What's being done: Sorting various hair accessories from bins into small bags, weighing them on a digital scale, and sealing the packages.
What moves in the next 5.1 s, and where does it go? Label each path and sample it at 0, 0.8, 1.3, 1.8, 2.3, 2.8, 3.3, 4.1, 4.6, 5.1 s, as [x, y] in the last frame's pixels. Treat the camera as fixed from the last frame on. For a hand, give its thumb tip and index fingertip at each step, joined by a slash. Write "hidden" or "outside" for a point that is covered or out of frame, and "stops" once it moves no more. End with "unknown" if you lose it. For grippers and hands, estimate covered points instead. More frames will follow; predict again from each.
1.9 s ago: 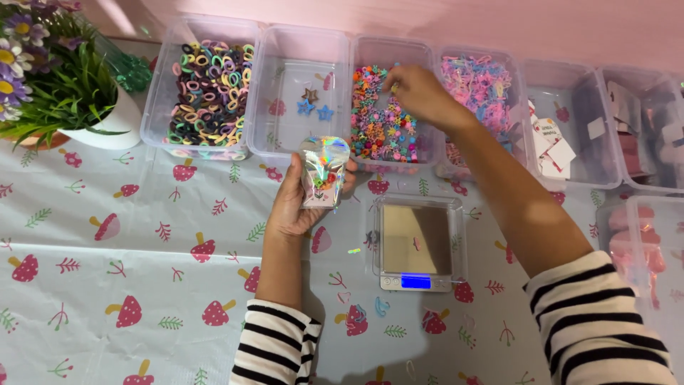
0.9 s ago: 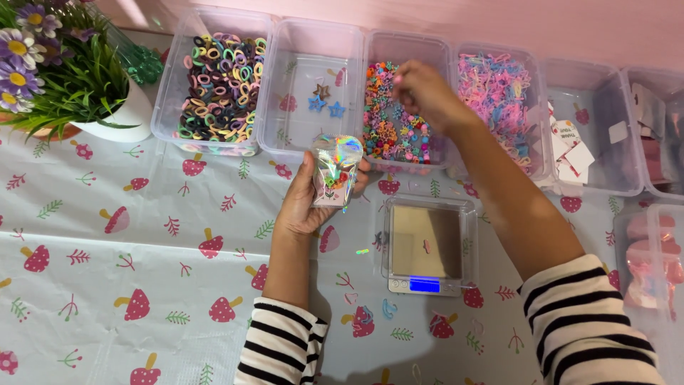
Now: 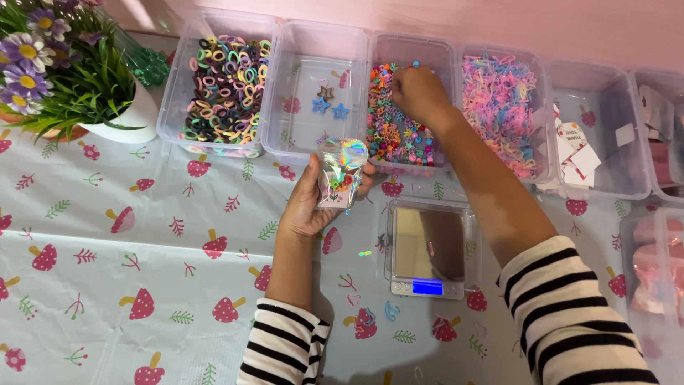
handful of small colorful hair clips: hidden [432, 73] [434, 78] [436, 83] [438, 88] [418, 100] [400, 112] [347, 141] [341, 146] [344, 169]
left hand: [313, 156]/[361, 153] [319, 151]/[364, 154] [318, 154]/[364, 159] [318, 153]/[363, 158] [315, 156]/[364, 156] [317, 148]/[363, 155] [325, 146]/[365, 155] [316, 148]/[366, 158] [317, 148]/[367, 159] [321, 149]/[368, 157]
right hand: [401, 91]/[397, 99] [434, 69]/[428, 64] [434, 112]/[431, 117] [425, 113]/[425, 114] [440, 72]/[445, 71] [370, 122]/[372, 117] [396, 113]/[393, 112] [357, 148]/[344, 142] [351, 145]/[342, 138] [349, 150]/[354, 154]

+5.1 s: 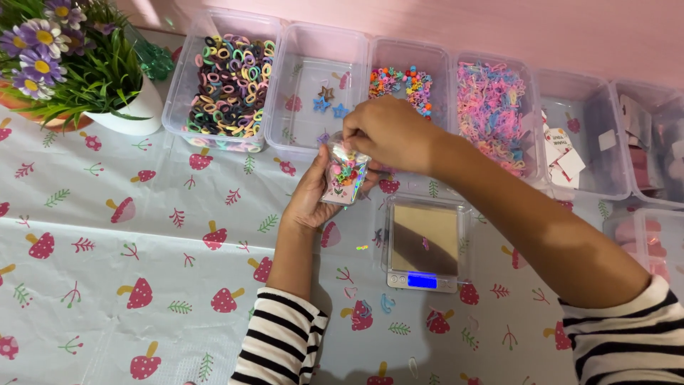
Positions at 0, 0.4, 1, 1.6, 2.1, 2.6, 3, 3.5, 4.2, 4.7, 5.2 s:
holographic pouch with hair clips: [345, 174] [345, 173] [342, 173] [341, 181] [359, 198] [386, 208] [446, 226] [501, 257] outside outside outside
handful of small colorful hair clips: [345, 164] [345, 166] [342, 167] [341, 176] [359, 197] [385, 206] [444, 226] [500, 259] outside outside outside
left hand: [325, 143]/[369, 152] [323, 145]/[368, 155] [319, 143]/[365, 153] [325, 147]/[366, 153] [344, 170]/[371, 184] [364, 169]/[417, 171] [337, 189]/[396, 168] [346, 195]/[385, 166] [335, 175]/[348, 161] [331, 177]/[338, 164] [319, 176]/[324, 165]
right hand: [352, 144]/[356, 149] [368, 142]/[358, 147] [350, 138]/[341, 122] [352, 165]/[319, 134] [371, 189]/[346, 141] [400, 210]/[400, 198] [460, 222]/[464, 223] [523, 252]/[520, 248] outside outside outside

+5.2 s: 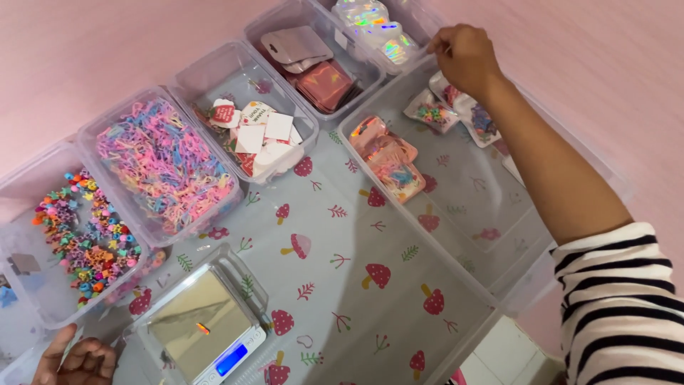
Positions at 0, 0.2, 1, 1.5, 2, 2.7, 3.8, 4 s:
empty holographic pouch: [395, 49] [395, 49] [402, 48] [405, 37] [394, 42] [385, 44] stops
pink foil pouch: [324, 84] [324, 84] [324, 84] [324, 84] [324, 84] [323, 89] [152, 221] [105, 329]
left hand: [55, 360]/[73, 329] [57, 361]/[74, 330] [53, 372]/[74, 336] [55, 372]/[76, 332] [57, 373]/[76, 334] [53, 373]/[75, 333] outside/[66, 306] [101, 366]/[41, 314]
right hand: [448, 52]/[430, 54] [425, 38]/[408, 37] [401, 45]/[389, 41] [411, 17]/[410, 18] [403, 19]/[388, 10] [330, 88]/[324, 62] [193, 225]/[185, 206] [148, 330]/[134, 302]

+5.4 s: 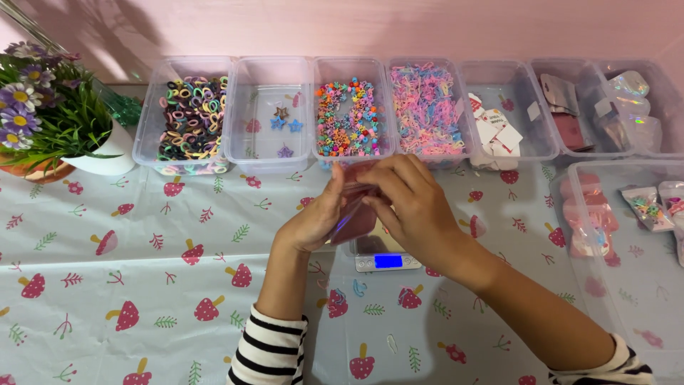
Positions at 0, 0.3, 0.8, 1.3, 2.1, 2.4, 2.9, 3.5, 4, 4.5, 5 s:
pink foil pouch: [354, 209] [365, 216] [393, 229] [381, 228] [407, 224] [402, 213] [375, 197] [368, 182] [344, 198] [308, 197] [313, 203]
left hand: [343, 164]/[384, 172] [365, 171]/[396, 178] [371, 195]/[369, 207] [363, 222]/[363, 224] [380, 204]/[382, 217] [382, 196]/[380, 208] [374, 187]/[396, 173] [366, 188]/[387, 172] [351, 177]/[374, 183] [297, 182]/[337, 178] [307, 183]/[345, 183]
right hand: [365, 193]/[361, 178] [377, 200]/[378, 197] [387, 196]/[385, 195] [376, 215]/[377, 211] [394, 208]/[392, 202] [398, 205]/[399, 202] [380, 197]/[379, 201] [367, 194]/[388, 206] [357, 185]/[359, 196] [520, 97]/[507, 100] [506, 126]/[492, 114]

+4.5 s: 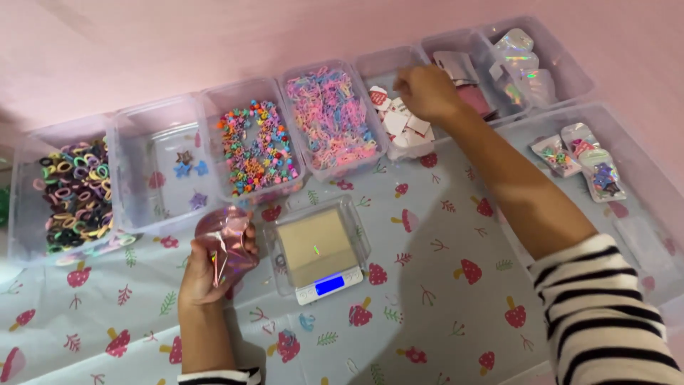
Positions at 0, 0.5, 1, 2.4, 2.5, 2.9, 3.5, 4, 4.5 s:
pink foil pouch: [226, 245] [234, 244] [232, 246] [228, 255] [230, 255] [222, 256] [222, 252] [223, 256] [214, 258]
white thank-you card: [400, 108] [401, 106] [413, 53] [222, 246] [224, 251] [217, 251] [214, 252] [228, 264] [219, 267]
left hand: [192, 244]/[246, 219] [205, 241]/[258, 221] [202, 241]/[258, 220] [200, 231]/[242, 219] [204, 233]/[244, 220] [189, 229]/[228, 210] [189, 227]/[232, 215] [205, 225]/[241, 213] [190, 232]/[231, 227]
right hand: [407, 86]/[398, 91] [411, 112]/[395, 103] [426, 59]/[403, 31] [230, 226]/[224, 226] [233, 227]/[232, 233] [222, 241]/[217, 232] [215, 242]/[208, 239] [212, 254]/[178, 238] [209, 258]/[164, 234]

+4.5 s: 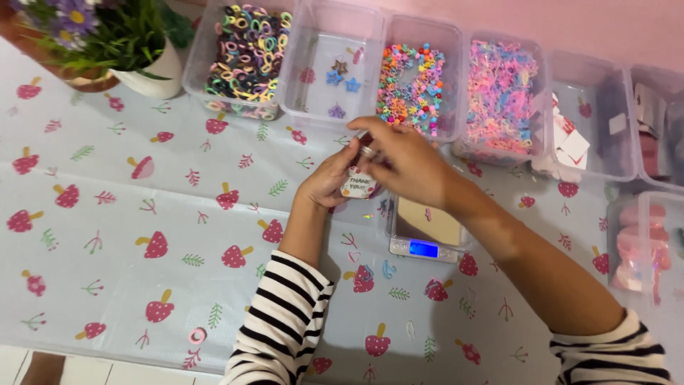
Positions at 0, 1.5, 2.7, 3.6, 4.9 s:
pink foil pouch: [361, 173] [252, 141] [246, 142] [245, 152] [249, 140]
white thank-you card: [359, 183] [247, 159] [246, 153] [245, 163] [243, 160]
pink hair tie: hidden [240, 48] [229, 108] [247, 139] [248, 151]
left hand: [345, 139]/[377, 153] [221, 115]/[277, 115] [212, 105]/[261, 107] [223, 118]/[265, 120] [216, 118]/[272, 113]
right hand: [367, 170]/[349, 128] [243, 42]/[233, 38] [239, 110]/[228, 107] [254, 139]/[252, 137] [238, 41]/[229, 40]

